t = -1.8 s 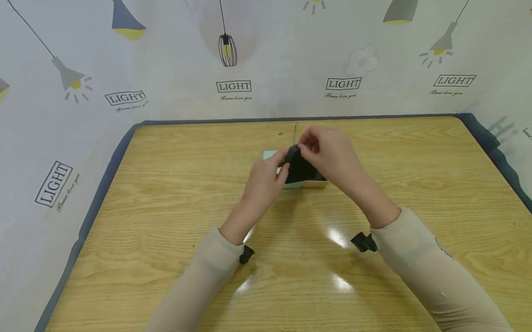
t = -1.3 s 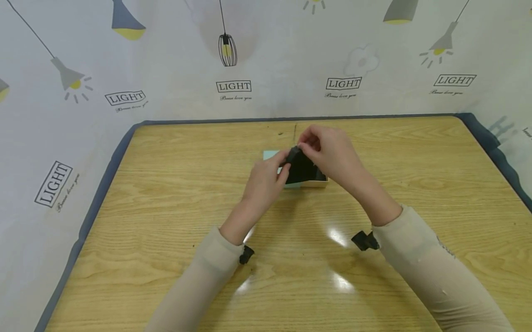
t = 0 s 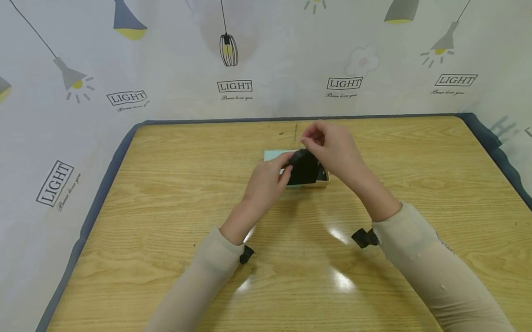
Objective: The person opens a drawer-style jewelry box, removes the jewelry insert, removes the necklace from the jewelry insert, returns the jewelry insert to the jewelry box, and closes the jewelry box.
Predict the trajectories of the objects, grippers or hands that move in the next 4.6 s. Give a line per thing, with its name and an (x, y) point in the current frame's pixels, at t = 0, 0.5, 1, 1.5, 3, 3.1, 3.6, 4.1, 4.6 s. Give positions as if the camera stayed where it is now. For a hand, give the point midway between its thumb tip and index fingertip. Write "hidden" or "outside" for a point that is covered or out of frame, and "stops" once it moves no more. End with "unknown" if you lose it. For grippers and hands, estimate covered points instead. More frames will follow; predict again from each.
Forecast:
black foam jewelry insert: (303, 168) (304, 168) (303, 167) (300, 165) (297, 161) stops
thin silver necklace: (319, 164) (320, 163) (320, 162) (320, 161) (318, 160) (318, 160) (316, 157) stops
left hand: (295, 161) (295, 161) (293, 160) (289, 159) (282, 157) stops
right hand: (303, 141) (304, 140) (307, 138) (310, 137) (319, 133) (319, 133) (315, 138) (314, 140) (314, 142)

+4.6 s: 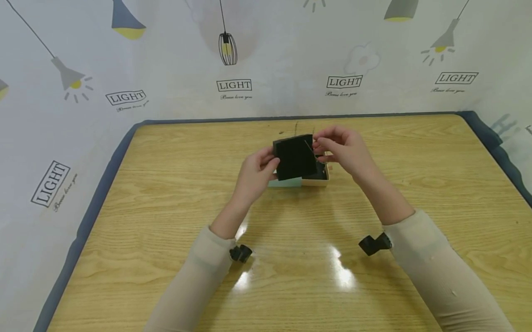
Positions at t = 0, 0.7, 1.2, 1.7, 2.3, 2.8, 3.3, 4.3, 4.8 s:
black foam jewelry insert: (295, 158) (293, 158) (293, 161) (292, 161) (293, 162) (294, 164) (296, 165) stops
thin silver necklace: (313, 153) (312, 152) (311, 156) (316, 163) (318, 162) (320, 168) (325, 168) stops
left hand: (280, 154) (278, 154) (278, 157) (276, 157) (278, 158) (281, 159) (284, 161) stops
right hand: (314, 141) (312, 148) stops

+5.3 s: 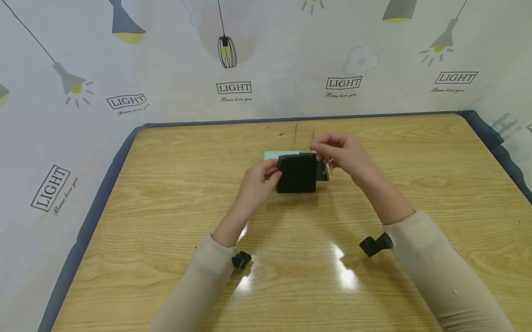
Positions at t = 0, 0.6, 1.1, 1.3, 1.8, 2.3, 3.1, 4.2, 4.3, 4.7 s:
black foam jewelry insert: (297, 173) (296, 175) (300, 177) (300, 179) (302, 182) stops
thin silver necklace: (328, 162) (329, 159) (330, 156) (330, 154) (321, 148) (322, 143) (344, 143) (349, 168) stops
right hand: (311, 149) (312, 145) (313, 142) (314, 140) (317, 134) (321, 129) (349, 115) (355, 160) (355, 163) (359, 168)

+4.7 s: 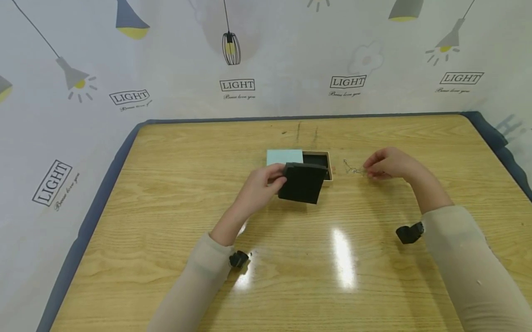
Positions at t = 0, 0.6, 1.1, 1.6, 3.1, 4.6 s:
black foam jewelry insert: (303, 184) (303, 184) (303, 183) (303, 183) (305, 185) (317, 154)
right hand: (362, 168) (369, 171) (371, 171) (363, 165) (307, 172) (321, 149)

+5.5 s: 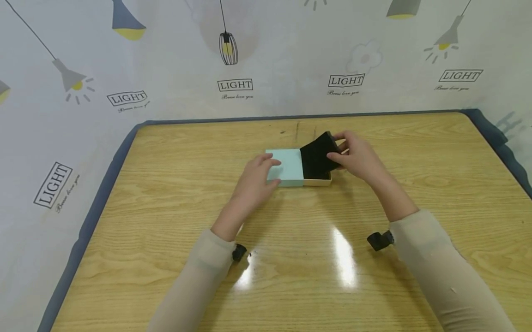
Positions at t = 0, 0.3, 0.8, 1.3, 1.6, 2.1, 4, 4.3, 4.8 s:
black foam jewelry insert: (320, 156) (319, 157) (319, 159) (319, 160) (318, 160) (316, 161) stops
right hand: (327, 147) (326, 149) (325, 152) (325, 151) (325, 152) (323, 151) (319, 157) stops

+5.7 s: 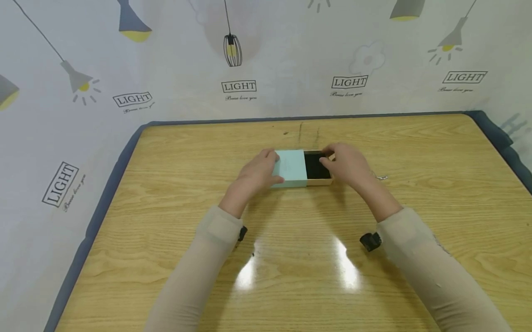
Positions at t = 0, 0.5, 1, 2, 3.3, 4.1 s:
right hand: (319, 157) (322, 156) (315, 157) (311, 158) stops

